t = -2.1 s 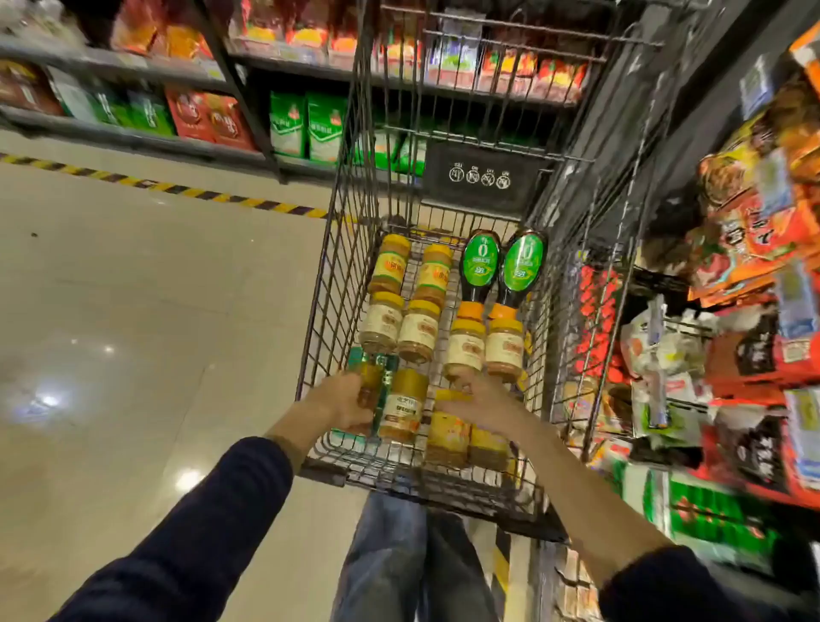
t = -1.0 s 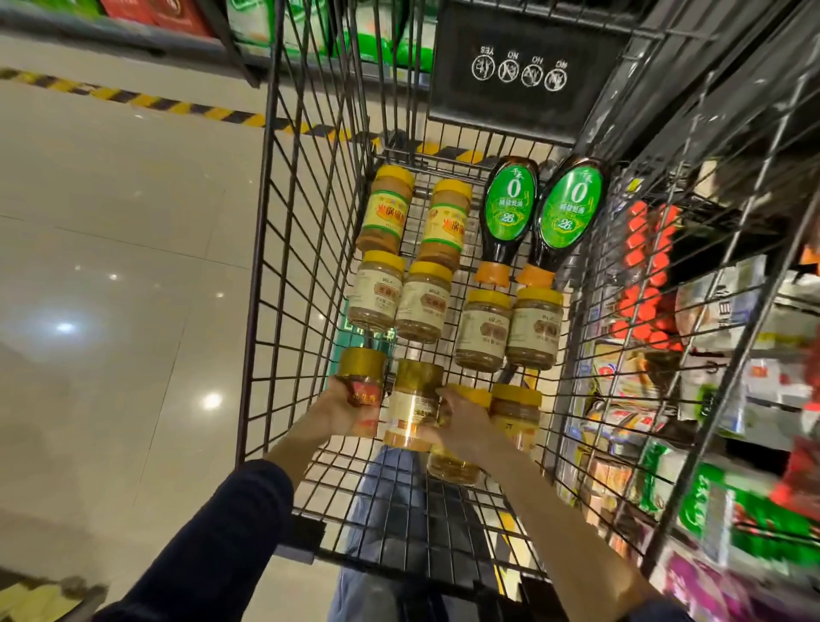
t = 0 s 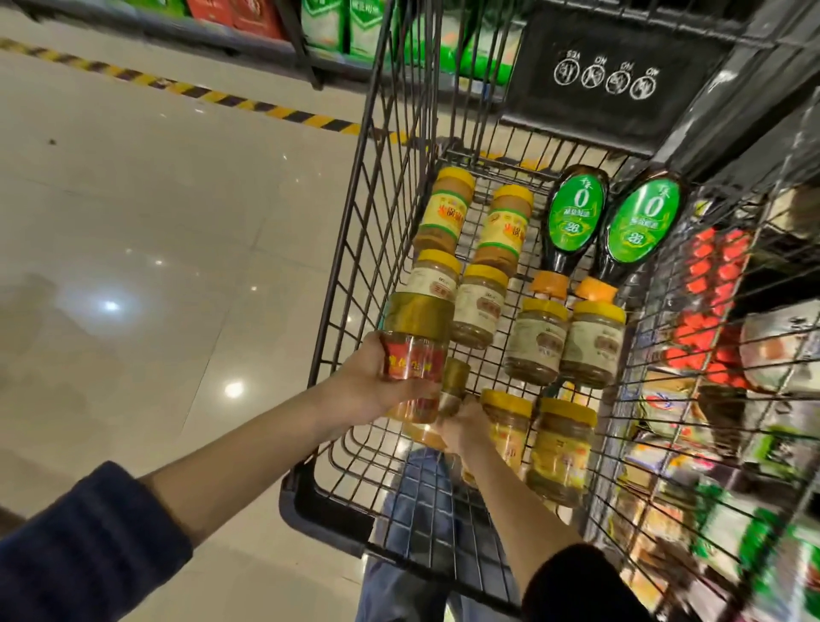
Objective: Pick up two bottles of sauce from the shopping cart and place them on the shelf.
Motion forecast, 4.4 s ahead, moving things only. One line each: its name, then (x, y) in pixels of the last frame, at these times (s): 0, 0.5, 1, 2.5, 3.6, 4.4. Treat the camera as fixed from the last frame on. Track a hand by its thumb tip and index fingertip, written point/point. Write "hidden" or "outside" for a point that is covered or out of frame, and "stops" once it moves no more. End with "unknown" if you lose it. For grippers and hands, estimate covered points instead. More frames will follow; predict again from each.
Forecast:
gold-lidded jar with red label: (415, 355) (424, 358) (777, 317) hidden hidden hidden
gold-lidded jar with white label: (442, 400) (468, 395) outside hidden hidden hidden
right hand: (429, 421)/(436, 406) (440, 414)/(457, 403) outside unknown

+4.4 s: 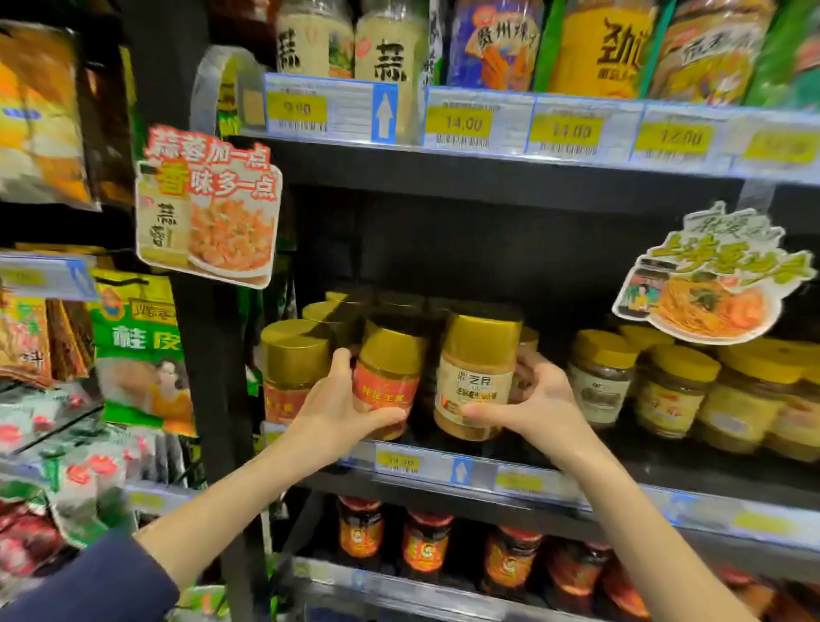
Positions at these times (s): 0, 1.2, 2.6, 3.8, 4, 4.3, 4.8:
gold-lidded jar with red label: (387, 378) (371, 393) (367, 398) (367, 398) (367, 398) (367, 398) hidden
gold-lidded jar with white label: (475, 375) (466, 385) (437, 396) (437, 399) (437, 399) (437, 399) hidden
left hand: (408, 413)/(371, 372) (395, 426)/(356, 348) (465, 382)/(447, 322) (304, 570)/(320, 480) outside/(172, 621) outside unknown
right hand: (461, 413)/(492, 354) (454, 423)/(478, 353) (449, 496)/(470, 418) (467, 552)/(465, 463) outside/(388, 554) outside outside

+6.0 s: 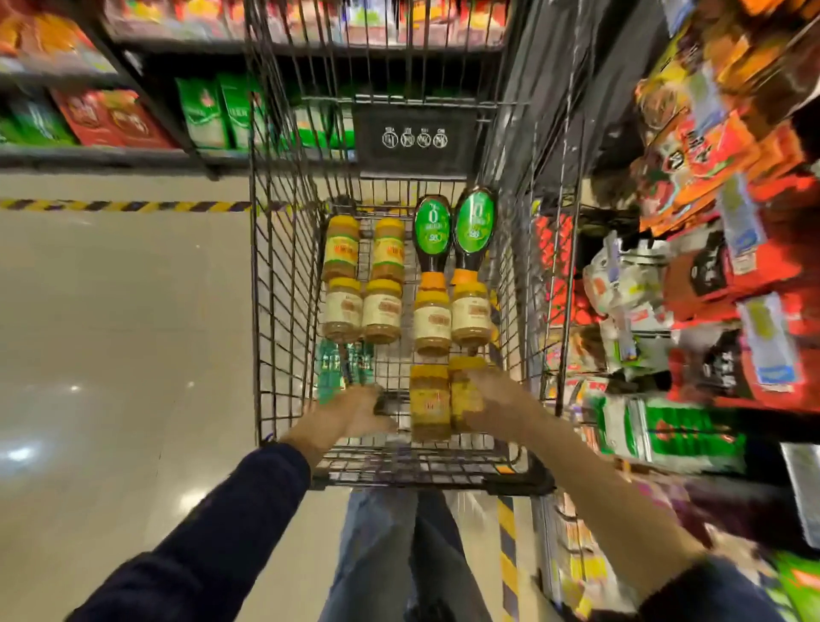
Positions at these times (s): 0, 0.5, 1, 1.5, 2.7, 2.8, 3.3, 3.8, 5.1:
yellow-lidded jar with yellow label: (430, 401) (430, 401) (413, 390) (383, 377) (419, 272) (460, 235) hidden hidden hidden
yellow-lidded jar with yellow label: (468, 391) (468, 391) (468, 396) (458, 398) (534, 295) (595, 279) hidden hidden hidden
left hand: (399, 423)/(379, 397) (441, 414)/(436, 408) (428, 411)/(429, 391) (394, 394)/(395, 374) (429, 328)/(415, 247) (470, 307)/(465, 210) unknown
right hand: (460, 413)/(457, 375) (459, 409)/(466, 383) (464, 413)/(480, 379) (434, 415)/(459, 396) (496, 353)/(543, 279) (542, 346)/(597, 270) unknown

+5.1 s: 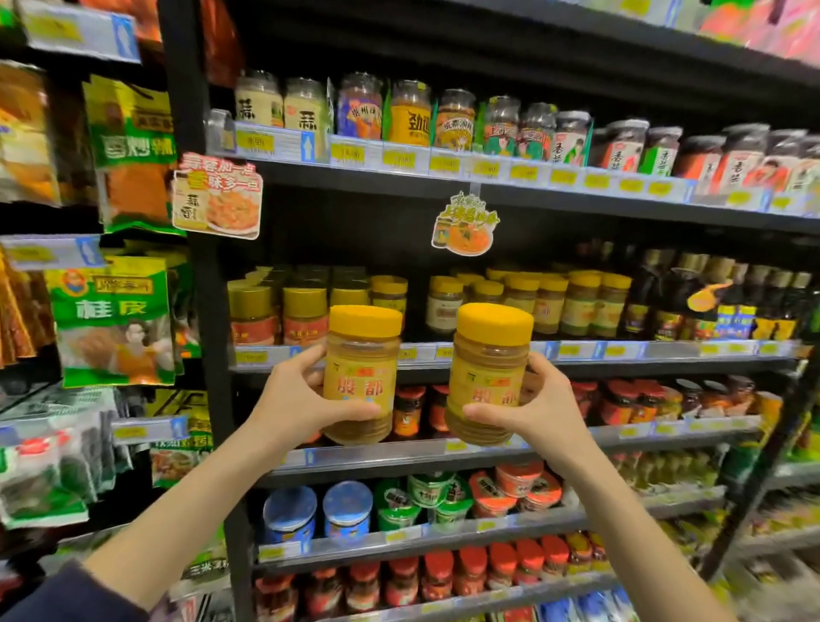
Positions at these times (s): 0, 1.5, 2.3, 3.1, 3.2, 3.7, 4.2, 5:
yellow-lidded jar with yellow label: (361, 373) (384, 314) (422, 317) (469, 282) (464, 289) (448, 309) (450, 307) (437, 316)
yellow-lidded jar with yellow label: (488, 372) (393, 313) stops
left hand: (378, 412)/(358, 347) (388, 351)/(355, 313) (427, 349)/(388, 314) (427, 342)/(411, 324) (413, 355)/(400, 334) (403, 365)/(400, 334) (401, 369)/(400, 337) (133, 550)/(139, 490)
right hand: (464, 411)/(489, 353) (386, 336)/(396, 297) (431, 281)/(420, 271) (457, 280)/(443, 247) (451, 293)/(441, 256) (436, 317)/(433, 281) (445, 316)/(433, 276) (318, 468)/(300, 416)

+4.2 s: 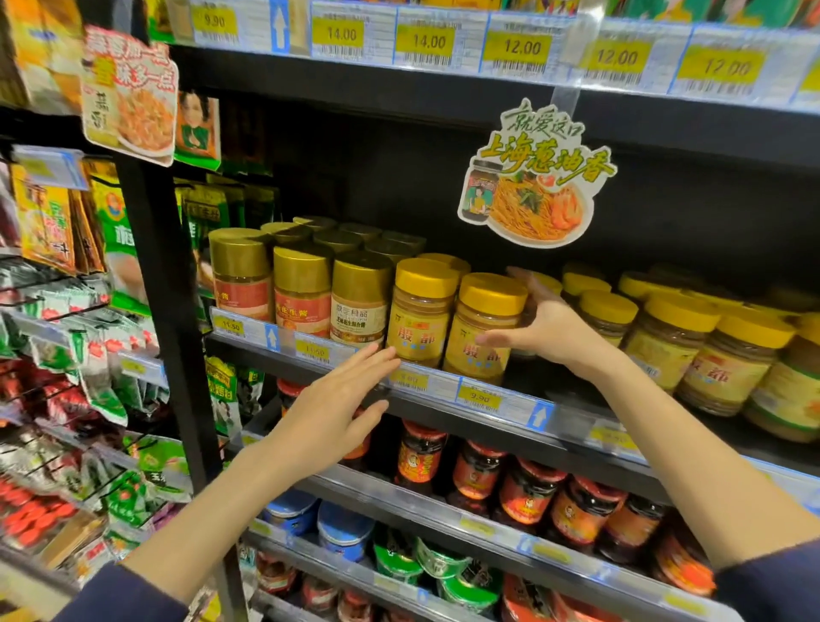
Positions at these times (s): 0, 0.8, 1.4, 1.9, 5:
left hand: (390, 399)/(405, 350) outside outside outside outside
right hand: (477, 339)/(502, 268) (176, 513)/(210, 423) outside outside outside

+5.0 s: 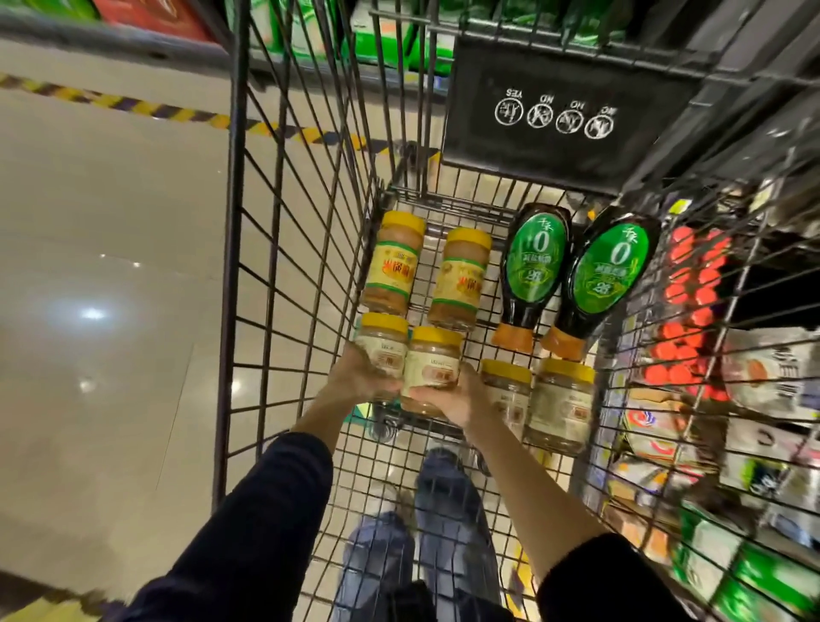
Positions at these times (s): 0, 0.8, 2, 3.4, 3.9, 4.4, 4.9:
yellow-lidded jar with cream label: (381, 353) (405, 326) hidden hidden hidden hidden hidden
yellow-lidded jar with cream label: (432, 369) (523, 330) hidden hidden hidden hidden hidden
left hand: (411, 390)/(368, 354) (437, 433)/(411, 331) unknown
right hand: (400, 396)/(426, 373) (497, 414)/(536, 351) unknown

